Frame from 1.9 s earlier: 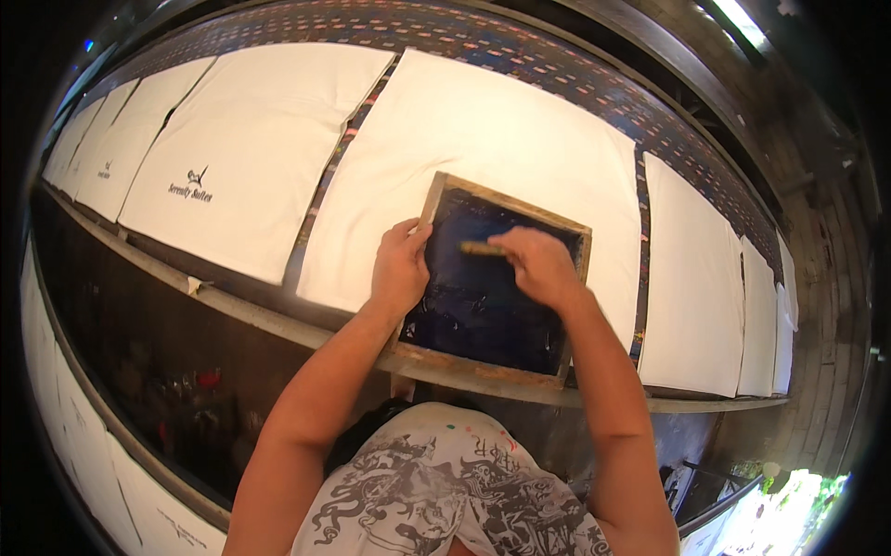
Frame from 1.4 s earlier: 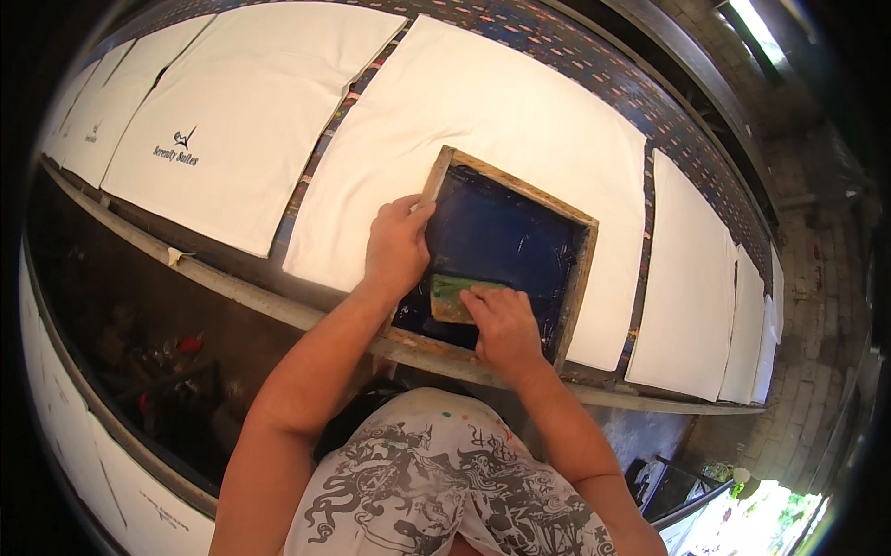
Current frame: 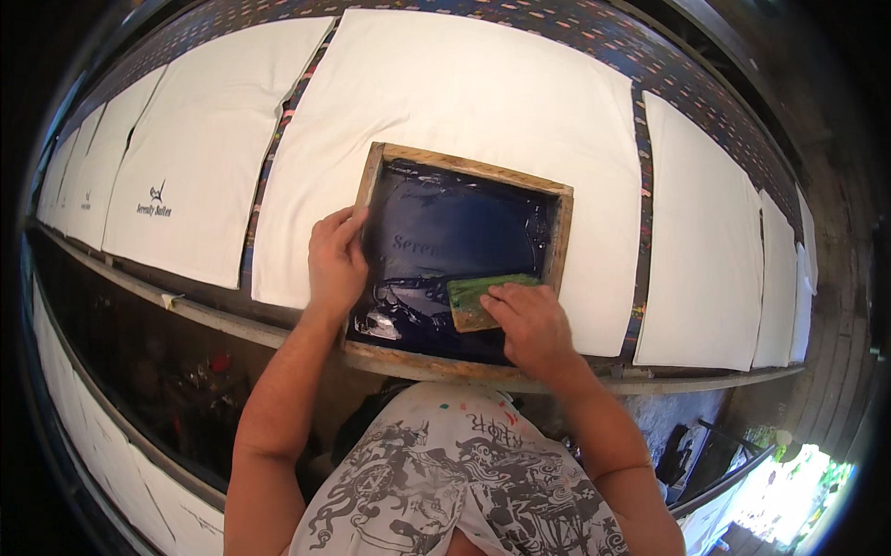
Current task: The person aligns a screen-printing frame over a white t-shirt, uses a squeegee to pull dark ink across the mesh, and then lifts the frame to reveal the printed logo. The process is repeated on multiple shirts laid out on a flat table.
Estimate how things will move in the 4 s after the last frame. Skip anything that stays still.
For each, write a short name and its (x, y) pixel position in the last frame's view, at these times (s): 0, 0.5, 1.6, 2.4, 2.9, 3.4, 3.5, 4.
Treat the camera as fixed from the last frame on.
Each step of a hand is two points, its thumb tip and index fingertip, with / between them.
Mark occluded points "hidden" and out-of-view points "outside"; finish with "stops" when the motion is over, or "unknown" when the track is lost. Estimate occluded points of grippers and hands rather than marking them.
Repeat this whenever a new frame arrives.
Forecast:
green squeegee: (484, 300) (447, 210) (422, 222) (475, 315) (438, 210) (419, 294) (424, 270) (426, 246)
right hand: (508, 320)/(487, 299) (477, 225)/(450, 208) (453, 224)/(424, 214) (496, 331)/(479, 310) (465, 230)/(439, 211) (446, 307)/(426, 286) (456, 277)/(435, 258) (454, 241)/(431, 239)

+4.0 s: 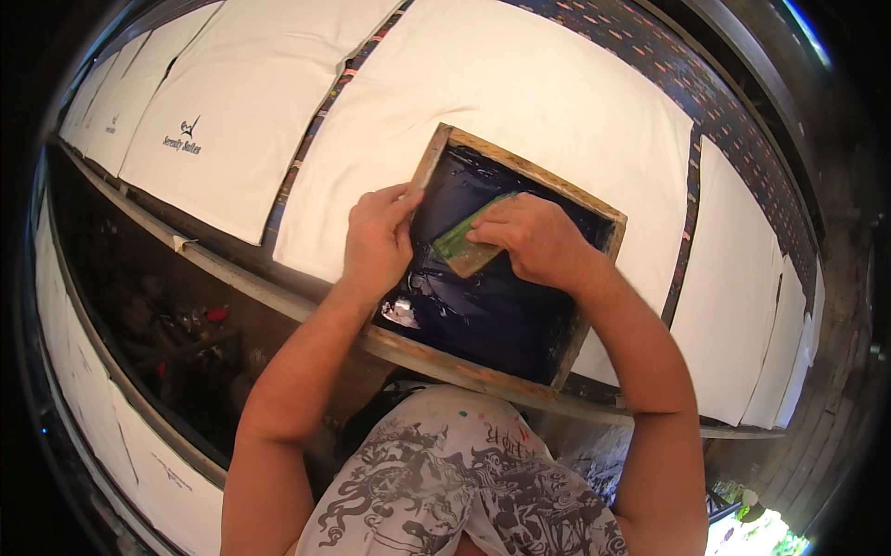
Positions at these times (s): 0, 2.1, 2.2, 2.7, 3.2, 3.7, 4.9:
green squeegee: (473, 242) (492, 195) (475, 209) (530, 281) (501, 333) (492, 347) (507, 354)
left hand: (399, 219)/(419, 192) (405, 219)/(424, 194) (406, 222)/(424, 199) (394, 218)/(415, 192) (397, 206)/(416, 186) (405, 199)/(421, 180) (366, 188)/(375, 169)
right hand: (502, 243)/(480, 236) (523, 212)/(499, 190) (510, 223)/(484, 204) (559, 290)/(536, 275) (518, 352)/(508, 328) (485, 376)/(498, 345) (598, 407)/(600, 403)

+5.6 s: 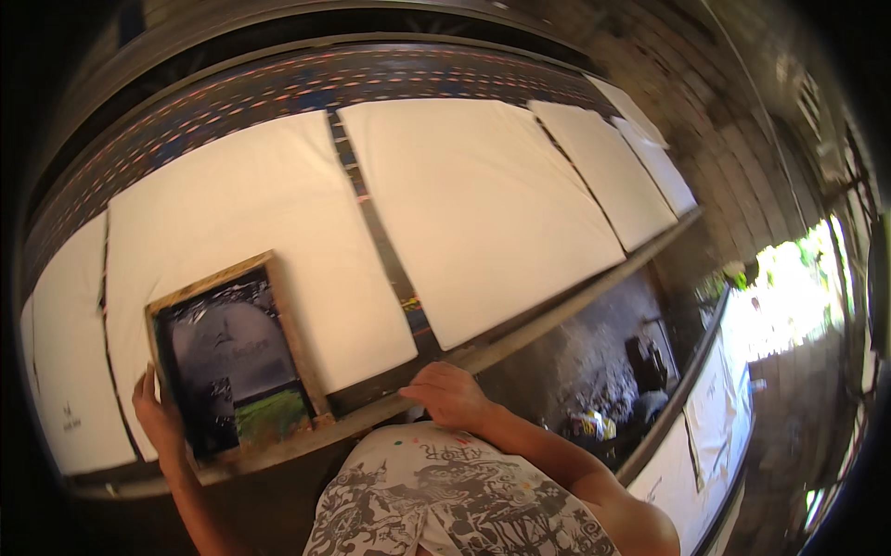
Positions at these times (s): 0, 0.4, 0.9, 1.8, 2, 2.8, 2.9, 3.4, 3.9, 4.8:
white cloth: (480, 211) (480, 211) (494, 209) (482, 218) (474, 214) (457, 158) (448, 172) (455, 201) (465, 209) (465, 202)
left hand: (157, 388)/(149, 366) (313, 386)/(311, 374) (412, 321)/(405, 323) (421, 313)/(414, 309) (420, 327)/(415, 321) (364, 195)/(356, 189) (367, 230)/(360, 223) (390, 288)/(382, 286) (402, 306)/(393, 315) (397, 322)/(396, 312)
right hand: (419, 397)/(406, 391) (455, 374)/(458, 372) (544, 326)/(549, 322) (610, 245)/(594, 243) (608, 238)/(600, 235) (590, 164)/(580, 163) (579, 182)/(570, 183) (589, 213)/(581, 213) (569, 244)/(557, 251) (534, 261)/(531, 258)

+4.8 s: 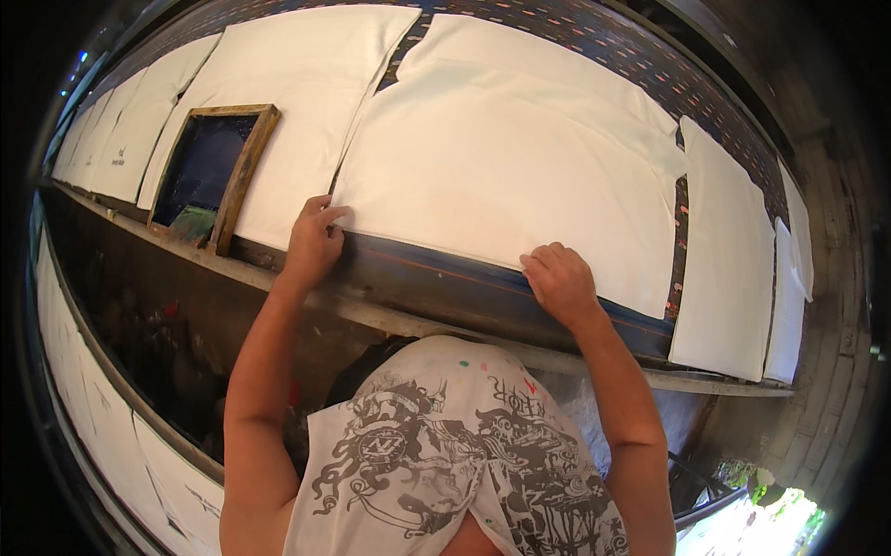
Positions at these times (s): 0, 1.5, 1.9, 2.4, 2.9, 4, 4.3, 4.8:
white cloth: (512, 160) (509, 171) (505, 175) (519, 180) (539, 188) (552, 198) (537, 202) (521, 199)
left hand: (337, 224)/(342, 214) (340, 238)/(338, 225) (331, 240)/(327, 224) (330, 243)/(323, 215) (410, 284)/(422, 276) (401, 282)/(424, 274) (398, 279)/(418, 273) (412, 293)/(422, 285)
right hand: (531, 270)/(529, 265) (540, 307)/(536, 295) (537, 315)/(532, 305) (532, 319)/(531, 310) (647, 295)/(663, 295) (652, 325)/(655, 311) (545, 315)/(545, 310) (527, 314)/(524, 313)

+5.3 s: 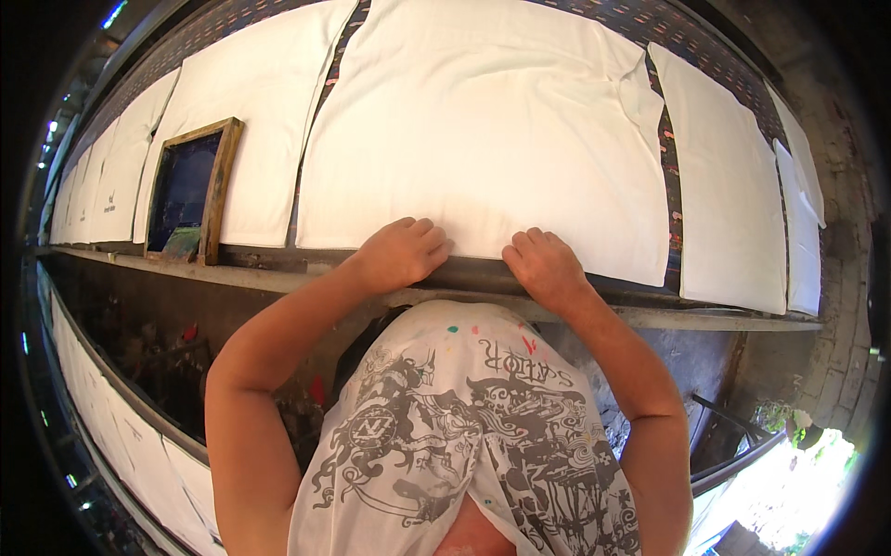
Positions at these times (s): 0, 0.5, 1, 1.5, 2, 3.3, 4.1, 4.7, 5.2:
white cloth: (484, 139) (486, 146) (489, 128) (457, 97) stops
left hand: (425, 262)/(446, 244) (436, 265)/(439, 257) (432, 274)/(445, 257) (476, 213)/(470, 159) (411, 213)/(399, 161) (376, 181)/(339, 156) (259, 227)/(262, 220) (182, 247)/(183, 232) (163, 207)/(161, 194)
right hand: (519, 266)/(520, 260) (529, 271)/(528, 263) (529, 275)/(527, 267) (566, 206)/(594, 170) (578, 217)/(596, 175) (491, 213)/(492, 163) (415, 209)/(406, 192) (240, 259)/(232, 254) (208, 268)/(196, 251)

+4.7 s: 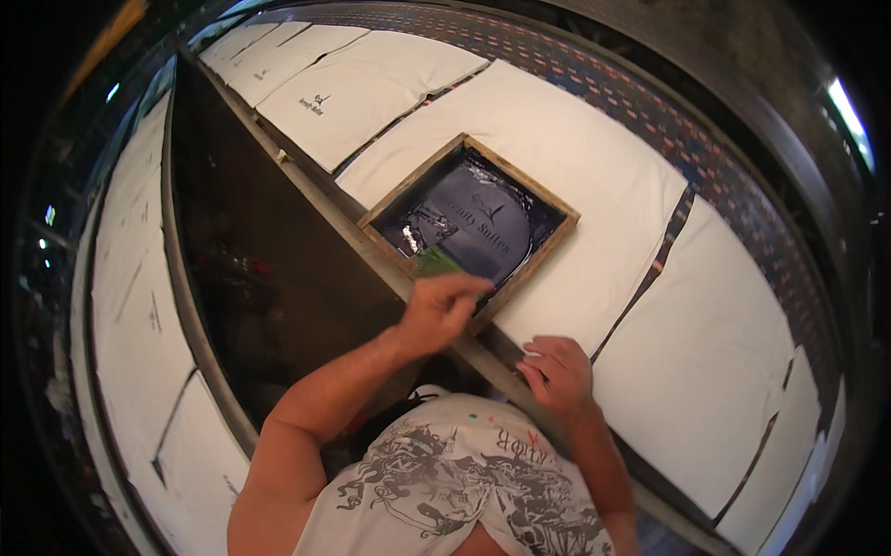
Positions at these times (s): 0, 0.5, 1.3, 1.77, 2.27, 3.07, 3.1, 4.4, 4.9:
green squeegee: (443, 267) (443, 267) (480, 199) (445, 231) (481, 177) (484, 242) (481, 244) (489, 313) (489, 313)
wooden screen-printing frame: (468, 229) (468, 229) (468, 229) (468, 229) (468, 229) (468, 229) (468, 229) (508, 219) (594, 437)
left hand: (467, 297)/(486, 290) (415, 194)/(425, 180) (424, 194)/(441, 177) (423, 195)/(440, 178) (425, 191)/(440, 178) (415, 194)/(433, 180) (414, 194)/(432, 180) (424, 199)/(434, 184) (535, 404)/(555, 399)
right hand: (525, 368)/(528, 362) (457, 328)/(457, 301) (506, 221)/(495, 203) (460, 264)/(450, 234) (509, 201)/(496, 184) (513, 265)/(496, 248) (509, 270)/(492, 251) (534, 355)/(582, 334) (593, 541)/(607, 513)

